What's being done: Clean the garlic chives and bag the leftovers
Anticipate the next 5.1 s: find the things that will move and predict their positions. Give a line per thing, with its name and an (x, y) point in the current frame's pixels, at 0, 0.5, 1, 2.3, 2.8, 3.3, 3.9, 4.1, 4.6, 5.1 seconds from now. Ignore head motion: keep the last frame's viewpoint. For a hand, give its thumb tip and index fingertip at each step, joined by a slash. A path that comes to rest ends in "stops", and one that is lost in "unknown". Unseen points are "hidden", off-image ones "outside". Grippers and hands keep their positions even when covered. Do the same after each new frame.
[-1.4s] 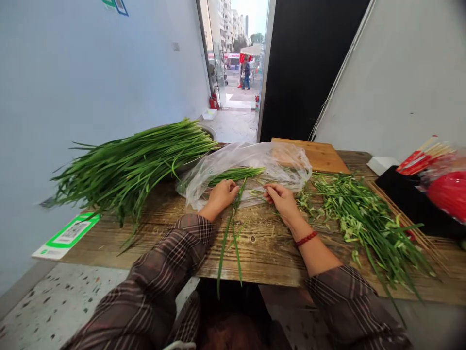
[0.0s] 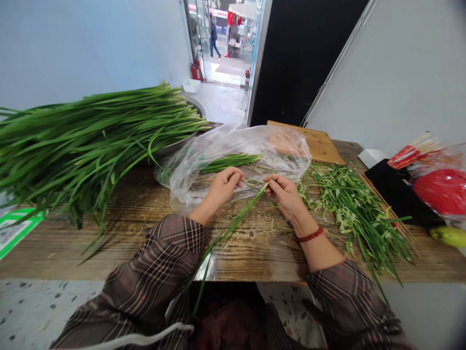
thin handful of garlic chive stalks: (244, 212) (246, 210) (228, 193) (201, 176) (210, 173) (224, 173) (231, 176) (239, 182) (246, 180) (241, 183)
small bunch of garlic chives: (230, 161) (230, 161) (230, 161) (226, 166) (248, 186) stops
left hand: (242, 176)/(245, 178) (263, 197)/(257, 203) (242, 175)/(238, 179) (211, 160)/(219, 163) (219, 162)/(226, 162) (233, 171)/(236, 171) (241, 172)/(245, 172) (248, 182)/(247, 191) (248, 183)/(243, 194) (246, 184)/(239, 192)
right hand: (268, 181)/(264, 182) (262, 186)/(261, 177) (287, 173)/(285, 172) (250, 166)/(245, 161) (271, 176)/(266, 175) (263, 181)/(261, 179) (267, 171)/(264, 176) (265, 173)/(261, 175) (254, 185)/(256, 173) (289, 168)/(284, 164)

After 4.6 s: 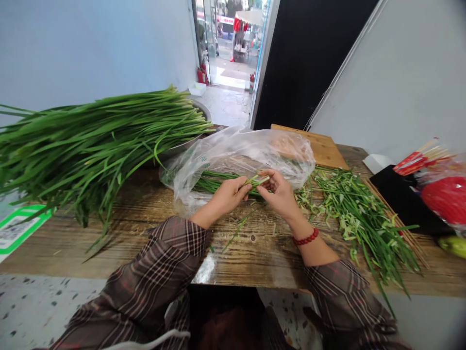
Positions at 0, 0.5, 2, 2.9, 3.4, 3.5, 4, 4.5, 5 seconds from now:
thin handful of garlic chive stalks: (249, 183) (244, 186) (228, 168) (240, 179) (246, 182) (245, 180) (247, 181) (250, 183) (243, 180)
left hand: (251, 186)/(245, 197) (249, 187)/(242, 195) (234, 170)/(231, 179) (247, 180)/(244, 189) (250, 184)/(244, 191) (248, 183)/(242, 191) (250, 184)/(243, 192) (252, 186)/(244, 194) (247, 182)/(244, 189)
right hand: (257, 188)/(259, 176) (292, 172)/(287, 168) (269, 183)/(265, 184) (268, 178)/(265, 181) (267, 176)/(266, 180) (277, 172)/(275, 177) (261, 180)/(258, 183) (267, 175)/(266, 179) (284, 173)/(282, 169)

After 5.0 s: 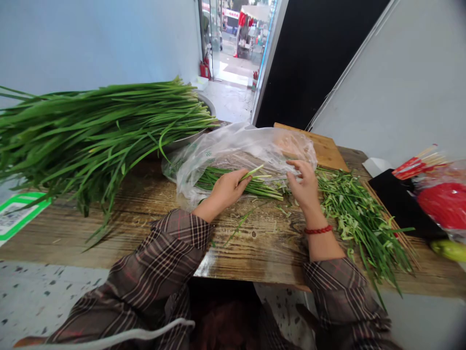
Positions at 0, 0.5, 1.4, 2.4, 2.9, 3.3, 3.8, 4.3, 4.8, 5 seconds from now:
thin handful of garlic chive stalks: (247, 176) (252, 178) (234, 163) (248, 174) (248, 179) (250, 177) (247, 175) (250, 178) stops
left hand: (251, 178)/(247, 185) (254, 183)/(251, 188) (237, 165)/(236, 172) (249, 179)/(246, 185) (248, 183)/(245, 187) (251, 182)/(247, 187) (249, 179)/(246, 184) (254, 183)/(246, 189) stops
right hand: (288, 171)/(286, 167) (267, 180)/(264, 179) (262, 179)/(261, 179) (260, 181)/(263, 164) (267, 177)/(264, 174) (273, 172)/(269, 175) (261, 184)/(260, 180) (266, 174)/(263, 180) (260, 182)/(260, 182) (271, 172)/(268, 177)

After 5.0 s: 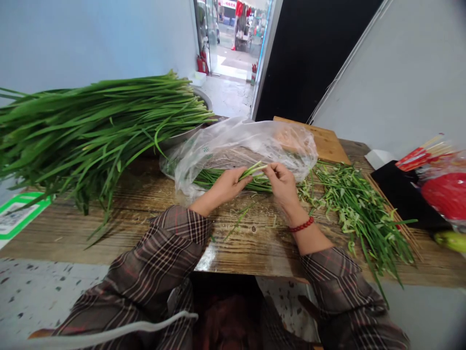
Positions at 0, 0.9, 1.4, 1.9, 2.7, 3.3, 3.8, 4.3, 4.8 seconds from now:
thin handful of garlic chive stalks: (247, 173) (234, 161) (234, 161) (246, 171) (245, 168) (240, 166) (249, 176) (250, 173) (243, 168)
left hand: (252, 177)/(245, 183) (240, 164)/(236, 171) (239, 163)/(237, 170) (247, 173)/(244, 179) (247, 173)/(248, 175) (245, 169)/(246, 172) (252, 179)/(247, 185) (252, 177)/(245, 184) (248, 172)/(243, 179)
right hand: (269, 166)/(267, 172) (286, 167)/(285, 160) (267, 173)/(266, 174) (279, 164)/(274, 170) (268, 171)/(263, 174) (270, 181)/(269, 181) (265, 177)/(263, 178) (268, 172)/(266, 173) (274, 173)/(273, 166)

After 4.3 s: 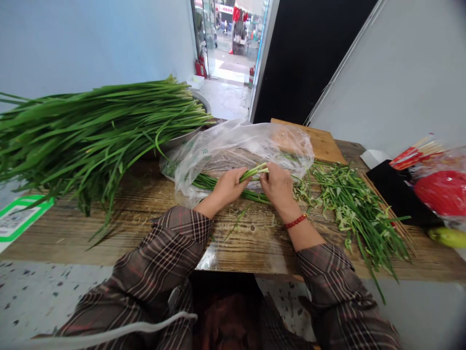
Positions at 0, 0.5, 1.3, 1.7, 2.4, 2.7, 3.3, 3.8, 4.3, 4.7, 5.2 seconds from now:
thin handful of garlic chive stalks: (248, 174) (242, 169) (233, 161) (232, 162) (239, 169) (239, 168) (238, 167) (239, 168) (244, 171) (248, 173) (243, 168)
left hand: (251, 178)/(244, 184) (247, 173)/(242, 179) (241, 166)/(238, 168) (241, 165)/(239, 168) (247, 172)/(249, 174) (244, 172)/(241, 175) (242, 170)/(239, 173) (246, 172)/(243, 175) (251, 175)/(245, 182) (251, 178)/(246, 185) (249, 174)/(244, 181)
right hand: (266, 172)/(264, 173) (272, 173)/(271, 166) (270, 192)/(271, 195) (271, 174)/(269, 175) (270, 171)/(271, 167) (263, 171)/(268, 157) (274, 182)/(273, 164) (270, 169)/(268, 169) (274, 164)/(271, 166) (265, 167)/(263, 174) (278, 169)/(278, 161)

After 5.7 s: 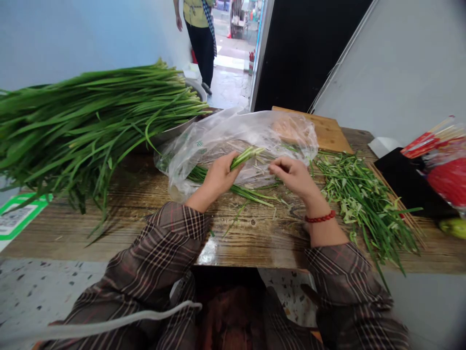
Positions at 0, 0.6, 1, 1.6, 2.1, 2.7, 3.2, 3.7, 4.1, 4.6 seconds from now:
thin handful of garlic chive stalks: (240, 159) (240, 162) (245, 167) (239, 161) (239, 161) (245, 167) (247, 169) (248, 167) (247, 168) (247, 172)
left hand: (244, 166)/(243, 168) (248, 165)/(247, 170) (251, 172)/(244, 177) (248, 167)/(245, 167) (247, 166)/(245, 169) (250, 172)/(246, 177) (250, 175)/(246, 179) (251, 174)/(247, 177) (252, 175)/(249, 178) (251, 176)/(245, 179)
right hand: (268, 168)/(269, 174) (267, 171)/(265, 175) (270, 157)/(265, 168) (261, 182)/(262, 183) (267, 169)/(265, 171) (258, 168)/(262, 154) (260, 173)/(261, 154) (281, 161)/(276, 153) (264, 168)/(263, 163) (264, 161)/(264, 166)

